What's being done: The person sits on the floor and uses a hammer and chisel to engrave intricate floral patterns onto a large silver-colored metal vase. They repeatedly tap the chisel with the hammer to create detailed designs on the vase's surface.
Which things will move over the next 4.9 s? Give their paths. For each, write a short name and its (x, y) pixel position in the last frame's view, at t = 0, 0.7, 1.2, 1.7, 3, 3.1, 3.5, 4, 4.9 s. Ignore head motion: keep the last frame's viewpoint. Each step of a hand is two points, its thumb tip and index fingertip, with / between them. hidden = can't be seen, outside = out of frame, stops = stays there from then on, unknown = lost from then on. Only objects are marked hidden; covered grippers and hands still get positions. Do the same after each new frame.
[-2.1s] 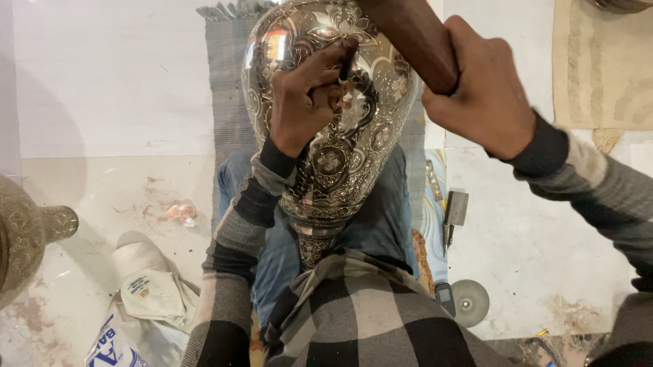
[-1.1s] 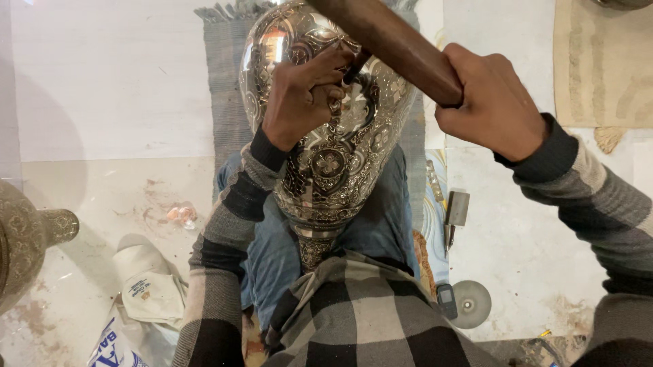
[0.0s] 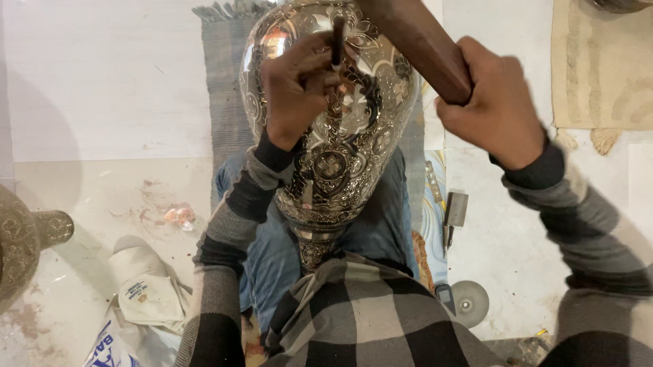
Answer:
flat wooden mallet stick: (418, 39) (426, 124) (455, 104) (424, 106) (458, 168) (444, 147) (444, 158) (495, 185) (444, 145)
small dark metal chisel: (338, 44) (378, 94) (375, 98) (375, 102) (371, 111) (371, 111) (372, 113) (381, 109) (400, 94)
left hand: (329, 67)/(338, 37) (347, 91)/(386, 83) (347, 92)/(382, 88) (344, 88)/(380, 92) (351, 88)/(371, 103) (351, 89)/(370, 103) (351, 89)/(374, 105) (356, 88)/(387, 97) (360, 91)/(399, 78)
right hand: (435, 108)/(449, 78) (388, 174)/(400, 167) (399, 151)/(408, 151) (399, 151)/(409, 150) (392, 158)/(401, 158) (393, 156)/(403, 160) (393, 157)/(406, 157) (401, 157)/(415, 160) (389, 173)/(397, 174)

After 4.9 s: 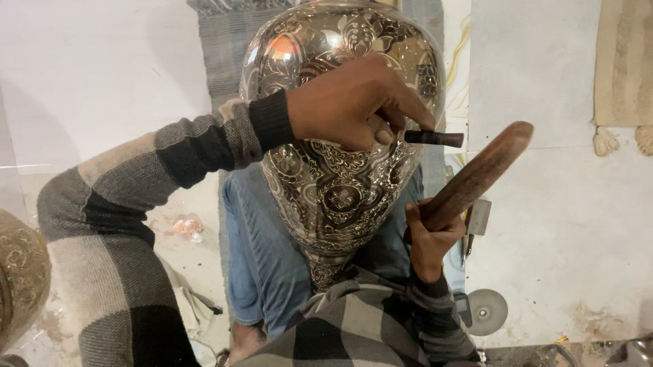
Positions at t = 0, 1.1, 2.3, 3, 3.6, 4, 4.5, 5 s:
flat wooden mallet stick: (476, 177) (473, 174) (483, 168) (531, 193) (516, 193) (454, 161) (466, 152) (583, 43)
small dark metal chisel: (431, 138) (425, 151) (431, 151) (426, 154) (423, 157) (430, 134) (361, 80) (366, 83)
left hand: (380, 129)/(429, 119) (389, 130)/(429, 138) (390, 131)/(433, 139) (392, 127)/(424, 139) (394, 126)/(422, 143) (396, 111)/(432, 114) (342, 99)/(357, 65) (345, 102)/(363, 73)
right hand: (410, 205)/(419, 206) (418, 199)/(425, 203) (432, 189)/(446, 192) (432, 190)/(452, 191) (432, 194)/(446, 196) (425, 197)/(433, 196) (434, 230)/(443, 194) (505, 135)/(524, 91)

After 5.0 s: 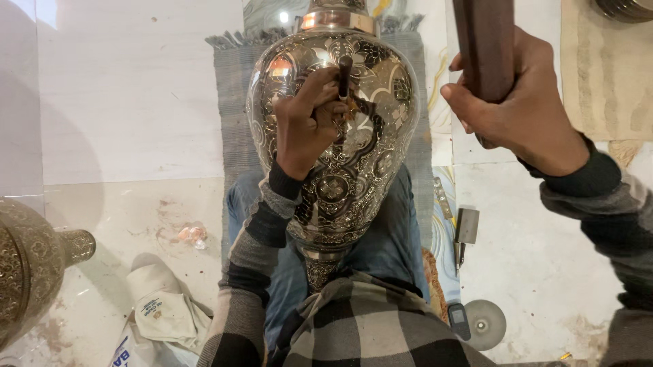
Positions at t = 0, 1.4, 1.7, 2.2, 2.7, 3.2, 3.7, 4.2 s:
flat wooden mallet stick: (487, 36) (387, 22) (367, 32) (411, 28) (385, 29) (436, 26) (392, 34) (377, 39)
small dark metal chisel: (345, 79) (353, 74) (353, 76) (347, 78) (347, 82) (353, 77) (354, 73) (322, 70)
left hand: (330, 95)/(341, 69) (324, 91)/(346, 62) (330, 94)/(348, 64) (330, 89)/(344, 67) (328, 96)/(341, 74) (324, 96)/(345, 66) (328, 89)/(345, 64) (311, 79)/(314, 58)
right hand: (446, 106)/(457, 74) (435, 98)/(446, 68) (432, 99)/(442, 67) (436, 99)/(448, 68) (435, 97)/(443, 62) (422, 100)/(436, 69) (429, 97)/(441, 68) (436, 115)/(445, 87)

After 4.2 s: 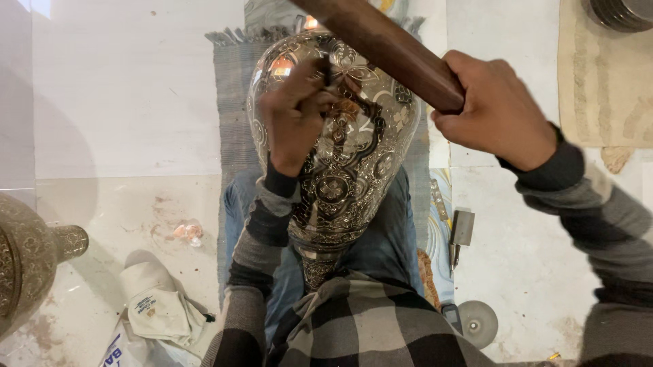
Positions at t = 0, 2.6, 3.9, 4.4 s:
flat wooden mallet stick: (383, 43) (388, 218) (432, 231) (376, 234)
small dark metal chisel: (326, 71) hidden (331, 230) (338, 239)
right hand: (438, 120)/(448, 93) (363, 244)/(365, 229) (390, 265)/(400, 259) (412, 275)/(424, 260)

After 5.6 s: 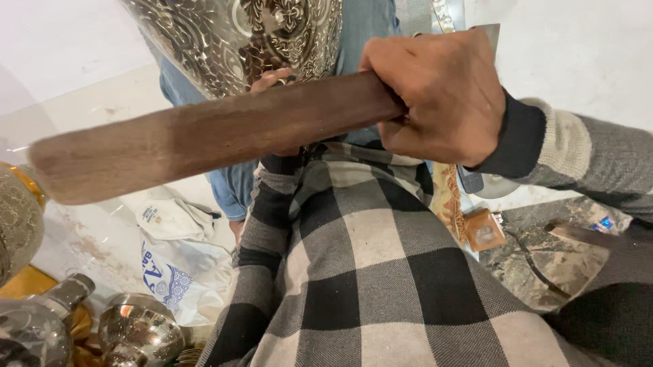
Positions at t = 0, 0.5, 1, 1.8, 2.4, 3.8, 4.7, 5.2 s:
flat wooden mallet stick: (235, 131) (300, 101) (250, 133) (257, 118) (226, 154) (260, 114) (226, 148) (198, 114)
small dark metal chisel: hidden hidden (282, 84) (272, 83) (271, 86) hidden (264, 90) hidden
left hand: (298, 92)/(289, 69) (287, 96)/(281, 65) (314, 91)/(292, 61) (284, 100)/(272, 75) (301, 103)/(290, 60) (288, 87)/(263, 67) (276, 90)/(271, 52) (266, 87)/(245, 71)
right hand: (383, 88)/(383, 72) (377, 84)/(380, 75) (368, 90)/(370, 77) (368, 87)/(369, 68) (353, 104)/(348, 83) (358, 86)/(350, 74) (331, 94)/(323, 78) (343, 97)/(330, 68)

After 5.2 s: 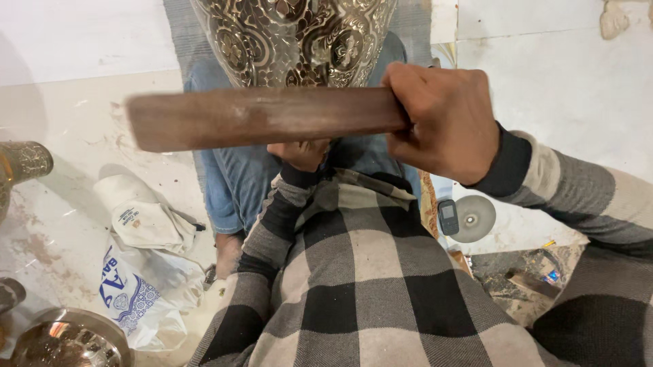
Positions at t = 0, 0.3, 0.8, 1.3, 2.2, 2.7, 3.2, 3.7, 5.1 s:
flat wooden mallet stick: (281, 115) (304, 119) (266, 107) (312, 114) (285, 126) (302, 106) (267, 106) (274, 101) (204, 112)
left hand: (321, 108)/(306, 93) (320, 110)/(311, 96) (306, 106)/(305, 97) (319, 107)/(312, 91) (314, 116)/(307, 99) (314, 109)/(307, 93) (300, 112)/(293, 100) (301, 115)/(300, 101) (295, 126)/(291, 98)
right hand: (398, 123)/(400, 99) (388, 123)/(390, 101) (387, 126)/(381, 96) (386, 115)/(389, 99) (389, 119)/(387, 95) (388, 122)/(383, 94) (382, 118)/(383, 93) (372, 106)/(368, 76) (356, 136)/(335, 98)

